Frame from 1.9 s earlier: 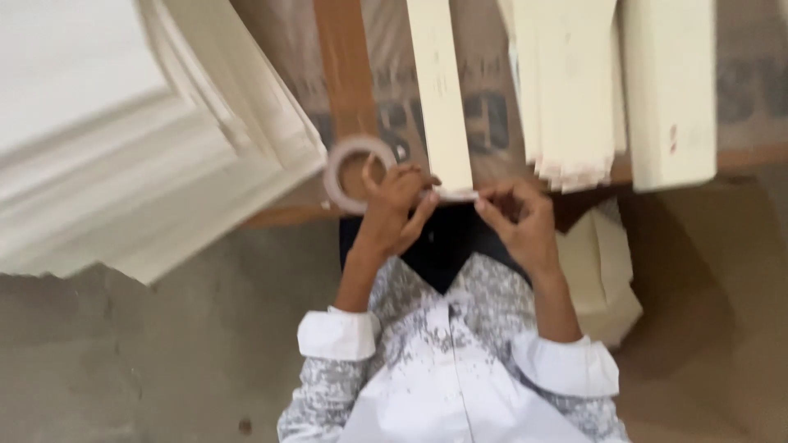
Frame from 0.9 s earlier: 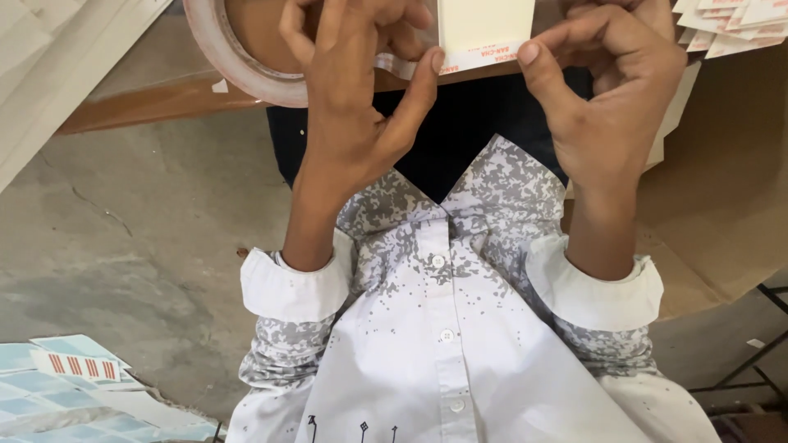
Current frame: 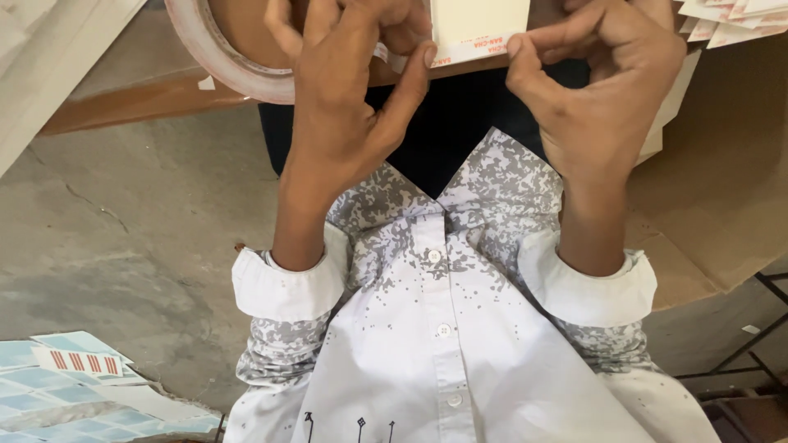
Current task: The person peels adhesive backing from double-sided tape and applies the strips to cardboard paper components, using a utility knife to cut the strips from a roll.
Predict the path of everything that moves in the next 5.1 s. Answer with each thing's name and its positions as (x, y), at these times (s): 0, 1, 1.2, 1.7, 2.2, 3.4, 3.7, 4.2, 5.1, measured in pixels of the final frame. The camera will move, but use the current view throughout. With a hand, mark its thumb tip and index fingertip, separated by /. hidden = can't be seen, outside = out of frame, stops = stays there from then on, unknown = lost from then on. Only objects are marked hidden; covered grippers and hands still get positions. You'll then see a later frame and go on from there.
roll of double-sided tape: (256, 17) (250, 23) (251, 24) (258, 29) (280, 21) (292, 46) (294, 52) (294, 60) (301, 55)
long cream cardboard strip: (480, 18) (480, 18) (480, 18) (480, 18) (480, 18) outside outside outside outside
left hand: (428, 42)/outside (410, 41)/(407, 11) (408, 50)/(406, 13) (418, 65)/(406, 60) (414, 96)/(415, 84) (422, 111)/(413, 107) (419, 117)/(410, 114) (423, 122)/(411, 117) (426, 122)/(419, 114)
right hand: (519, 39)/(537, 47) (479, 89)/(473, 44) (479, 103)/(448, 59) (473, 102)/(432, 48) (447, 104)/(441, 48) outside outside outside outside

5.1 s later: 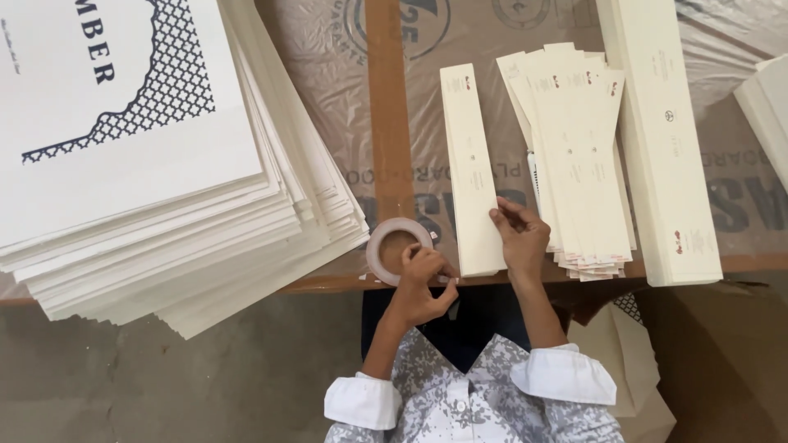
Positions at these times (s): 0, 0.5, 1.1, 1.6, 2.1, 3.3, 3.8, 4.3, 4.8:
roll of double-sided tape: (399, 251) (400, 253) (402, 247) (400, 257) (396, 251) (393, 241) (389, 229) (393, 223) (395, 226)
long cream cardboard strip: (474, 169) (471, 173) (467, 170) (462, 184) (457, 175) stops
left hand: (453, 284)/(450, 279) (454, 285)/(450, 281) (450, 276)/(446, 270) (447, 283)/(443, 279) (444, 285)/(440, 281) (446, 283)/(446, 272) (449, 261)/(455, 255) (445, 251)/(447, 243) (450, 245)/(442, 243)
right hand: (491, 212)/(498, 201) (484, 217)/(490, 205) (457, 268)/(487, 223) (469, 277)/(474, 241) (471, 263)/(472, 242) (453, 271)/(460, 267) (460, 267)/(465, 263) (464, 283)/(470, 282) (487, 249)/(495, 249)

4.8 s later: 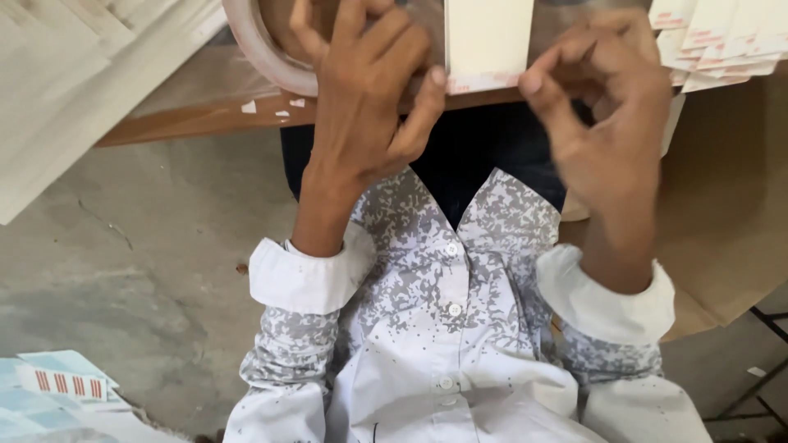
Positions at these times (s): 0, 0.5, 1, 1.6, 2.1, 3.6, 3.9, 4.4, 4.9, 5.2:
roll of double-sided tape: (308, 20) (305, 36) (301, 38) (296, 40) (281, 51) (306, 9) (306, 13) (312, 24) stops
long cream cardboard strip: (488, 31) (488, 31) (488, 31) (488, 31) (488, 31) outside outside outside outside outside
left hand: (441, 67)/(425, 62) (435, 64)/(421, 63) (438, 60)/(423, 62) (434, 58)/(418, 52) (431, 57)/(421, 44) (417, 94)/(396, 89) (420, 97)/(394, 97) (423, 103)/(399, 104) (421, 102)/(396, 101) (433, 102)/(399, 99)
right hand: (524, 72)/(541, 70) (543, 65)/(556, 61) (538, 58)/(559, 44) (532, 65)/(561, 57) (493, 103)/(465, 60) (434, 22)/outside (530, 43)/outside (711, 3)/outside (562, 51)/(520, 68) (517, 59)/(510, 37)

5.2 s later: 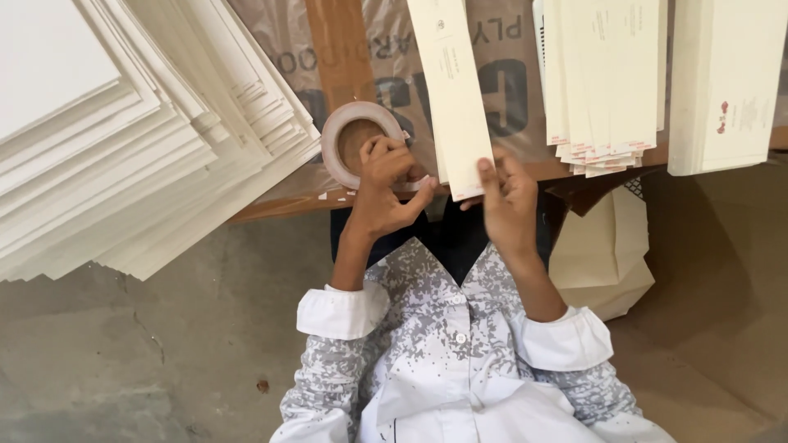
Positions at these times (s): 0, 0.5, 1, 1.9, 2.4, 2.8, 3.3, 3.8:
roll of double-sided tape: (363, 145) (359, 145) (357, 144) (357, 146) (356, 147) (360, 151) (360, 150) (367, 161)
long cream cardboard strip: (458, 80) (446, 93) (443, 97) (445, 100) (443, 101) (451, 105) (449, 76) (452, 91)
left hand: (433, 185)/(412, 185) (439, 187)/(414, 183) (440, 193)/(415, 188) (436, 205)/(432, 184) (433, 208)/(431, 187) (431, 203)/(417, 193) (429, 206)/(420, 191) (437, 211)/(432, 191)
right hand: (480, 160)/(476, 150) (460, 197)/(470, 163) (456, 200)/(461, 168) (454, 192)/(462, 165) (445, 196)/(457, 175) (444, 190)/(460, 182) (443, 202)/(458, 186) (444, 178)/(467, 166)

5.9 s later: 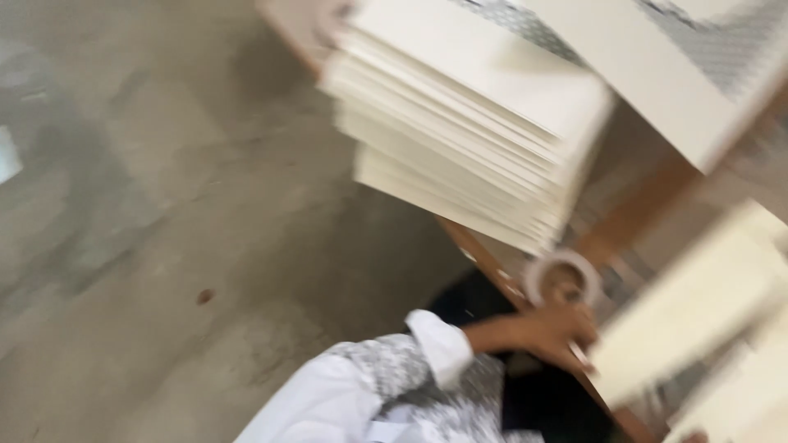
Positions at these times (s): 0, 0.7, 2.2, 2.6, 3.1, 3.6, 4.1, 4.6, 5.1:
roll of double-sided tape: (561, 283) (600, 293) stops
long cream cardboard strip: hidden (742, 330) (726, 311) (712, 298) (708, 300) (701, 321) (699, 330) (658, 366) (658, 366)
left hand: (596, 378)/(578, 353) (638, 384)/(613, 364) (634, 374)/(609, 355) (630, 376)/(616, 354) (623, 376)/(603, 349) (614, 375)/(599, 348) (618, 381)/(607, 353) (612, 379)/(609, 351) (608, 382)/(619, 350)

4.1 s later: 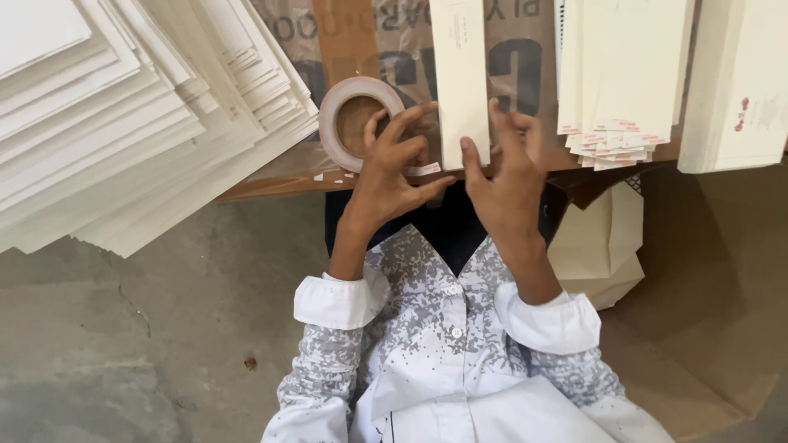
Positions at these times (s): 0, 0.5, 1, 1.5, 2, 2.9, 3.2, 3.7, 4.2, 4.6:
long cream cardboard strip: (461, 68) (459, 141) stops
left hand: (449, 183)/(420, 170) (443, 186)/(419, 167) (443, 193)/(426, 157) (440, 186)/(419, 163) (438, 159)/(428, 154) (435, 165)/(425, 159) stops
right hand: (463, 144)/(487, 109) (438, 177)/(445, 170) (436, 188)/(440, 185) (474, 180)/(481, 180) (486, 151)/(492, 152) (482, 154)/(488, 153) (485, 155)/(490, 154) (481, 152)/(506, 165) (479, 173)/(479, 156) (467, 186)/(464, 162)

